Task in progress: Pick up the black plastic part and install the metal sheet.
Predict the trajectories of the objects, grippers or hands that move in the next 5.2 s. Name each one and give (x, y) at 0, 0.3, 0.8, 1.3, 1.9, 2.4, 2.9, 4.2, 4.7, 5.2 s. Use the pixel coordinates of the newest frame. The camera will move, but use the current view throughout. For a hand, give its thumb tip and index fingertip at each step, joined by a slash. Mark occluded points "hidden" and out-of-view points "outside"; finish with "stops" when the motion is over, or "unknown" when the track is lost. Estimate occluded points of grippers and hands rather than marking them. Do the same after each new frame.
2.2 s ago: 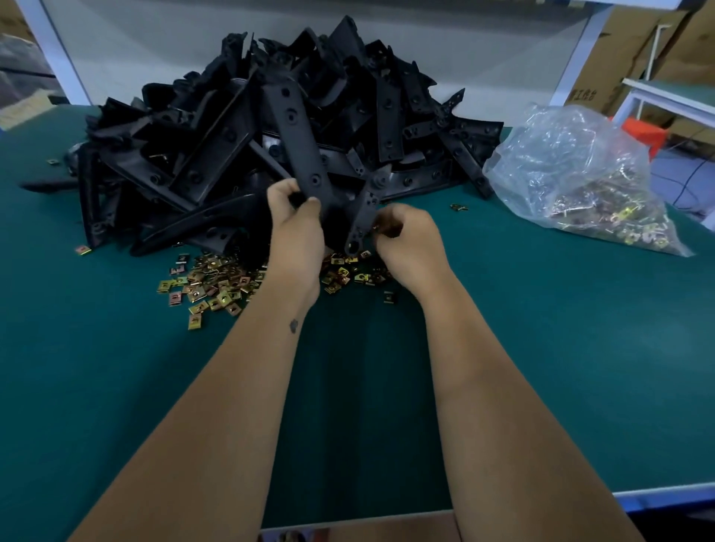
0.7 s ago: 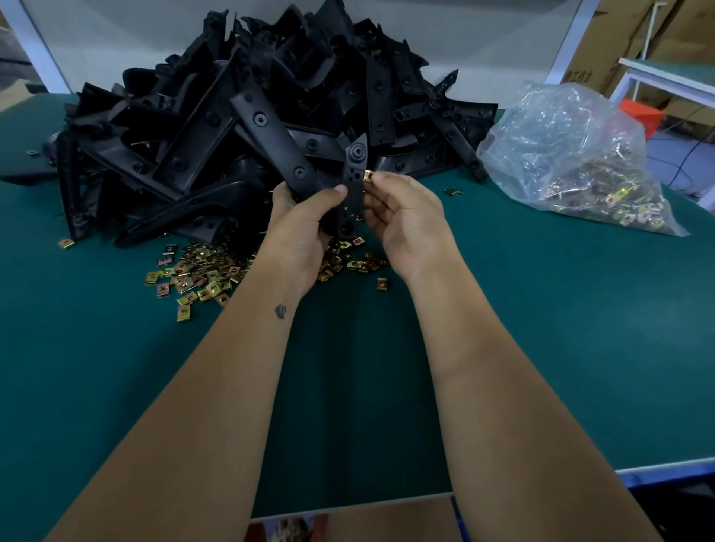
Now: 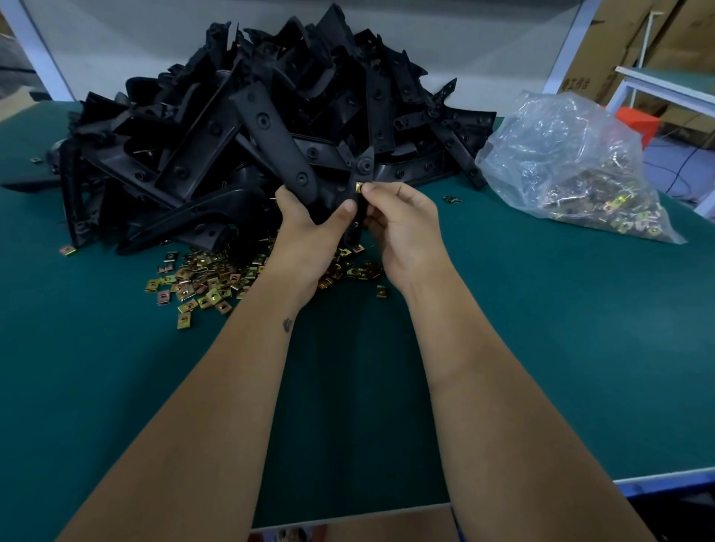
black plastic bracket: (305, 181) (295, 185) (293, 185) (294, 187) (294, 186) (294, 181) (285, 177) (292, 177) (274, 182) (281, 184)
small brass metal clip: (360, 187) (346, 179) (339, 173) (341, 176) (340, 173) (343, 165) (332, 153) (344, 160) (319, 148) (328, 153)
small brass metal clip: (451, 199) hidden hidden hidden (358, 181) (353, 184) (346, 197) (343, 200) (328, 186) (340, 192)
left hand: (350, 200)/(319, 185) (331, 196)/(316, 183) (328, 192)/(313, 189) (330, 190)/(317, 181) (328, 190)/(319, 183) (333, 200)/(324, 177) (329, 195)/(315, 173) (337, 203)/(316, 180) (319, 199)/(307, 174) (326, 205)/(314, 170)
right hand: (357, 194)/(364, 196) (395, 189)/(384, 190) (414, 212)/(420, 216) (383, 215)/(368, 200) (357, 191)/(358, 174) (358, 187)/(348, 175) (351, 195)/(346, 185) (351, 198)/(361, 189) (338, 179)/(341, 195) (325, 185)/(345, 205)

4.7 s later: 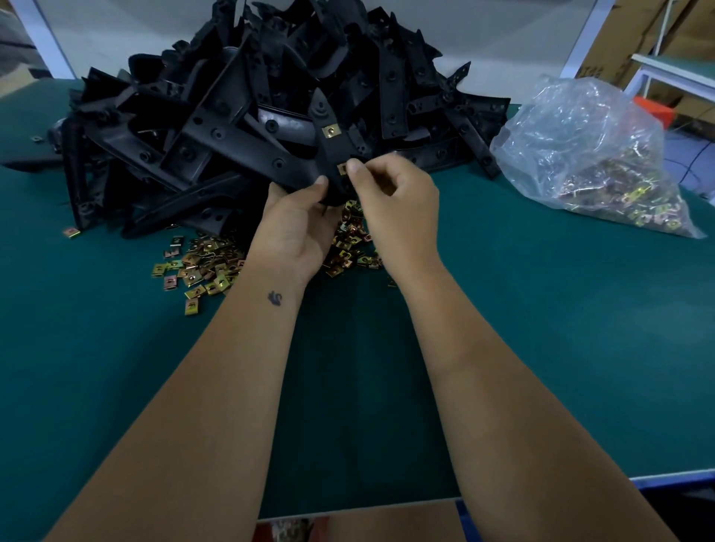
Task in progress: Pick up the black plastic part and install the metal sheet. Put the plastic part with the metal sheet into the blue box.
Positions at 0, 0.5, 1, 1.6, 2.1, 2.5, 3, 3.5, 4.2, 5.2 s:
black plastic bracket: (284, 165) (291, 167) (304, 159) (448, 195) outside outside hidden hidden hidden hidden
black plastic bracket: (422, 155) (422, 155) (422, 155) (422, 155) (422, 155) (422, 155) (422, 155) (422, 155) (422, 155) (431, 183)
small brass metal clip: (331, 131) (341, 135) (361, 130) (519, 148) outside outside hidden hidden hidden hidden
small brass metal clip: (343, 169) (355, 175) (375, 169) (539, 187) outside outside hidden hidden hidden hidden
left hand: (330, 185)/(317, 157) (337, 191)/(324, 154) (322, 162)/(344, 157) (447, 187)/(440, 161) outside outside outside (414, 214)/(441, 216) (381, 210)/(403, 212) (380, 206)/(399, 207)
right hand: (351, 163)/(353, 180) (337, 169)/(357, 191) (356, 167)/(363, 181) (472, 193)/(484, 187) outside outside outside (445, 219)/(432, 215) (395, 183)/(406, 147) (411, 182)/(444, 173)

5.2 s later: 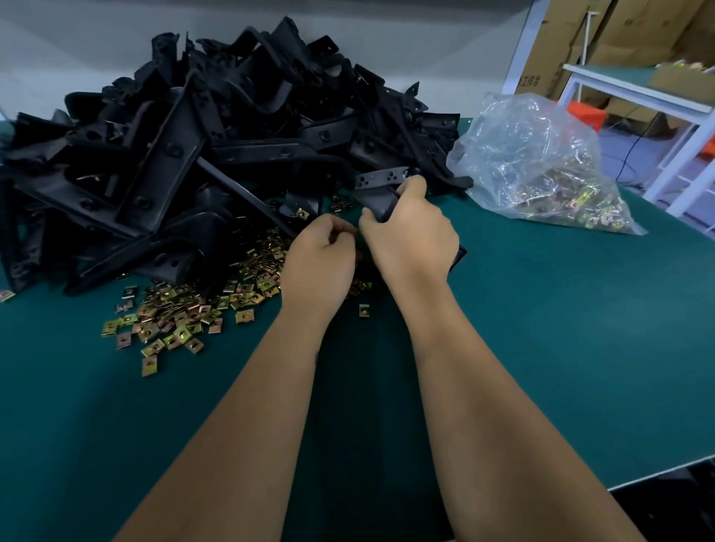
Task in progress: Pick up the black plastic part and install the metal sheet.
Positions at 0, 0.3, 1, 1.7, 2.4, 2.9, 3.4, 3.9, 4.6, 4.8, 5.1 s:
black plastic bracket: (393, 207) (417, 192) (373, 169) (231, 178) (254, 190) (265, 190) (270, 188) (267, 190) (265, 190) (262, 190) (277, 188)
left hand: (344, 235)/(364, 234) (344, 234)/(364, 232) (304, 179)/(344, 203) (291, 201)/(274, 183) (313, 205)/(302, 190) (314, 203)/(302, 195) (317, 204)/(304, 194) (321, 210)/(303, 185) (321, 205)/(299, 184) (320, 203)/(300, 187) (326, 202)/(313, 185)
right hand: (373, 207)/(404, 195) (399, 206)/(424, 192) (378, 216)/(368, 204) (316, 258)/(316, 246) (343, 211)/(342, 194) (345, 203)/(338, 187) (347, 198)/(347, 188) (340, 195)/(341, 187) (331, 198)/(338, 192) (324, 205)/(352, 208) (341, 197)/(349, 187)

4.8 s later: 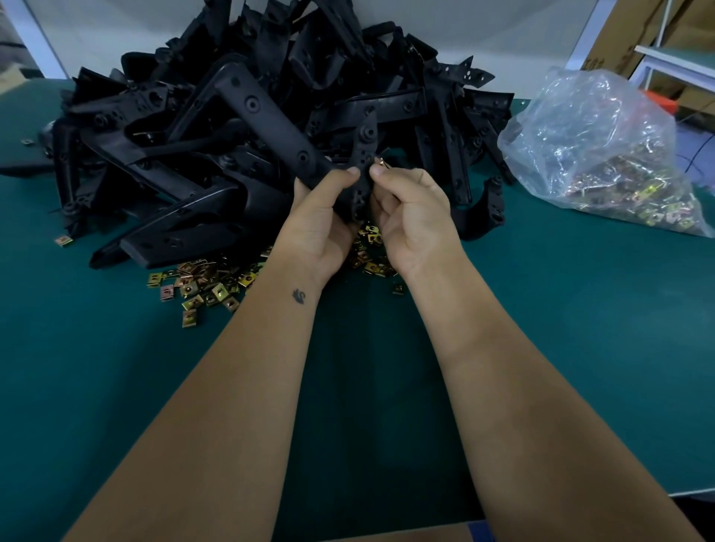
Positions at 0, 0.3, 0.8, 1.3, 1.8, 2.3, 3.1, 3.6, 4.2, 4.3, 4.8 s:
black plastic bracket: (305, 158) (319, 156) (316, 159) (313, 158) (315, 160) (274, 154) (270, 158) (280, 161) stops
small brass metal clip: (380, 162) hidden hidden hidden (376, 162) (335, 147) (326, 142) (336, 146) (338, 140) stops
small brass metal clip: hidden hidden hidden hidden hidden hidden hidden (383, 177) (369, 167) (362, 173) (353, 180)
left hand: (362, 174)/(343, 156) (369, 174)/(357, 155) (362, 173)/(357, 152) (361, 176)/(354, 154) (366, 183)/(359, 158) (324, 168)/(315, 152) (317, 163)/(306, 150) (322, 166)/(314, 157) (331, 183)/(327, 156) (332, 183)/(332, 156) (330, 184)/(337, 160)
right hand: (367, 177)/(396, 180) (384, 169)/(395, 159) (379, 159)/(397, 144) (366, 152)/(382, 150) (370, 168)/(360, 174) (361, 211)/(359, 205) (352, 230)/(351, 225) (395, 173)/(378, 180) (374, 173)/(369, 165) (368, 177)/(363, 171) (358, 181)/(354, 181)

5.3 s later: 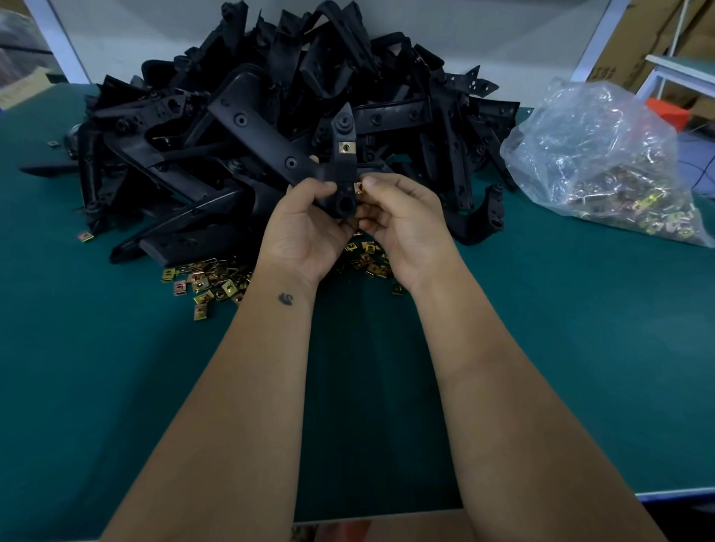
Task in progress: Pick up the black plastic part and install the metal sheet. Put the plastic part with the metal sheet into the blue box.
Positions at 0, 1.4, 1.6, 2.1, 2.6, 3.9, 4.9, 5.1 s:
black plastic bracket: (294, 164) (311, 167) (313, 165) (300, 165) (307, 168) outside outside hidden
small brass metal clip: (347, 148) (367, 145) (372, 148) (345, 125) (359, 137) outside hidden hidden
small brass metal clip: (360, 188) hidden hidden (362, 164) (372, 177) outside hidden hidden
left hand: (339, 189)/(334, 162) (362, 192)/(353, 171) (362, 193)/(352, 171) (351, 185)/(352, 170) (362, 192)/(359, 171) outside outside outside
right hand: (362, 185)/(360, 183) (378, 185)/(385, 172) (374, 188)/(381, 173) (376, 168)/(371, 170) (357, 175)/(371, 186) outside outside outside

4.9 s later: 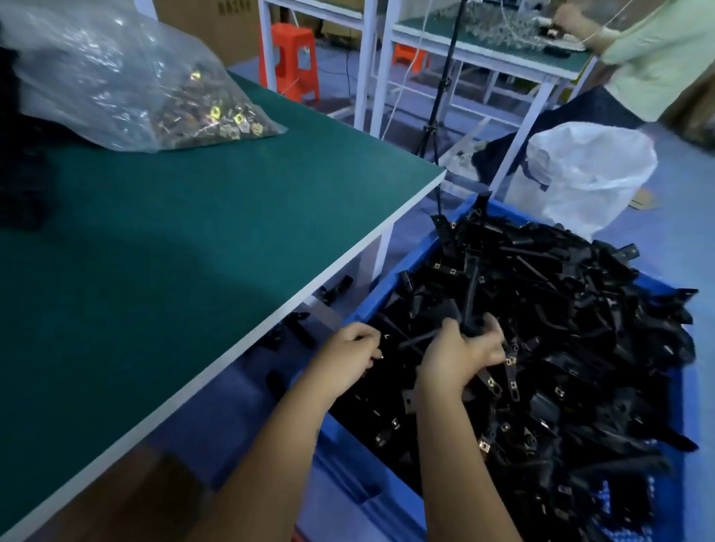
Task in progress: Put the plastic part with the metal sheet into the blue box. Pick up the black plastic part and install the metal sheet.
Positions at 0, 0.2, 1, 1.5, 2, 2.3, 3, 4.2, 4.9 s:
black plastic bracket: (17, 201) (17, 201) (17, 201) outside outside outside outside outside outside
left hand: (374, 334)/(386, 337) (356, 270)/(379, 267) outside outside outside outside outside outside outside
right hand: (453, 327)/(485, 314) (375, 217)/(382, 197) outside (36, 170)/(58, 136) outside outside outside outside outside

